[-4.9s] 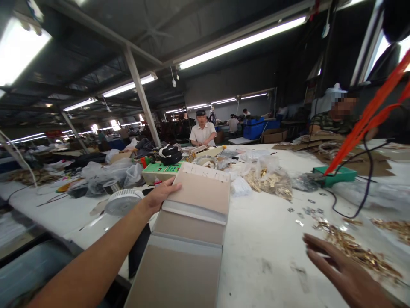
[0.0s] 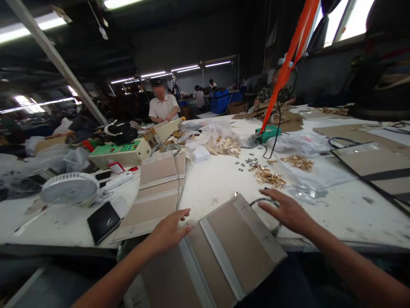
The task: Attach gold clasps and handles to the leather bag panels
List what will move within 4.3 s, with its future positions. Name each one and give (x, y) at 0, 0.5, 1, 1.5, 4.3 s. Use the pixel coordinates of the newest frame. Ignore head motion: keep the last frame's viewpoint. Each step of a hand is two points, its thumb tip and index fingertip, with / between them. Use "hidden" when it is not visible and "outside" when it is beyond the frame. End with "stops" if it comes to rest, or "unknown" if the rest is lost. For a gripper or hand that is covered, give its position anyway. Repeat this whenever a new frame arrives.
beige bag panel with grey strips and green handles: (206, 261) (209, 272) (189, 249) (195, 235) (193, 231)
left hand: (190, 224)/(190, 210) (189, 250)/(189, 240) (176, 229)/(177, 222) (203, 217)/(209, 202) (242, 224)/(245, 221)
right hand: (264, 202)/(263, 193) (247, 218)/(246, 215) (251, 219)/(244, 220) (251, 223)/(245, 223) (248, 224)/(248, 221)

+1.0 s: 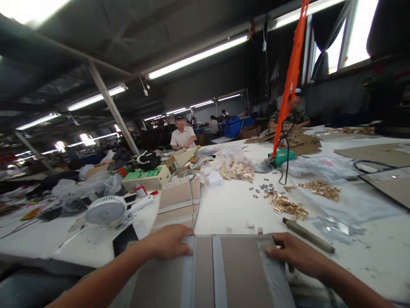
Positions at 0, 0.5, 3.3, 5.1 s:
beige bag panel with grey strips and green handles: (204, 278) (210, 264) (208, 261) (208, 281)
left hand: (192, 254)/(193, 247) (218, 245)/(224, 229) (261, 258)/(264, 256) (262, 267)/(265, 250)
right hand: (266, 251)/(261, 252) (267, 256)/(262, 256) (268, 260)/(268, 256) (267, 265)/(262, 246)

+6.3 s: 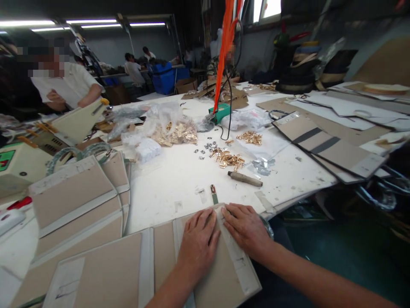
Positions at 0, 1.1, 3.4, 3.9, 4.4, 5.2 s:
beige bag panel with grey strips and green handles: (157, 272) (156, 298) hidden (211, 216) (220, 227) (156, 290)
small metal backing plate: hidden (266, 173) hidden hidden hidden (220, 214)
right hand: (228, 222)/(220, 211) (268, 175)/(266, 172) (216, 215)/(213, 211) (222, 214)/(216, 211) (221, 211)/(217, 210) (224, 214)/(226, 219)

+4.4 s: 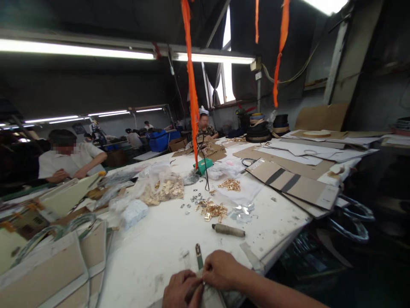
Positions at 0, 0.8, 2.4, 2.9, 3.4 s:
beige bag panel with grey strips and green handles: (208, 299) outside hidden hidden (202, 304)
right hand: (207, 274)/(205, 275) (210, 278)/(214, 285) unknown

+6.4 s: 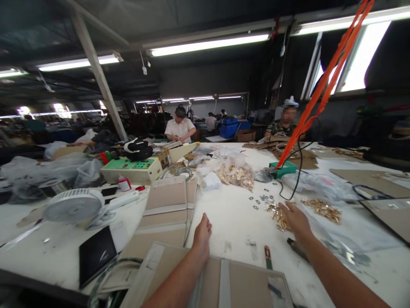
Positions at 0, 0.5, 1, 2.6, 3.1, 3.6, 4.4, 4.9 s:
beige bag panel with grey strips and green handles: (210, 287) (210, 287) outside (202, 284) (200, 287) (198, 290) outside outside
small metal backing plate: (275, 291) (275, 291) (275, 291) hidden hidden hidden (281, 281) (283, 285)
left hand: (203, 215)/(207, 216) (209, 213)/(213, 215) (257, 290)/(262, 273) (276, 296)/(274, 287) unknown
right hand: (279, 203)/(282, 204) (220, 226)/(219, 223) (289, 282)/(285, 278) unknown

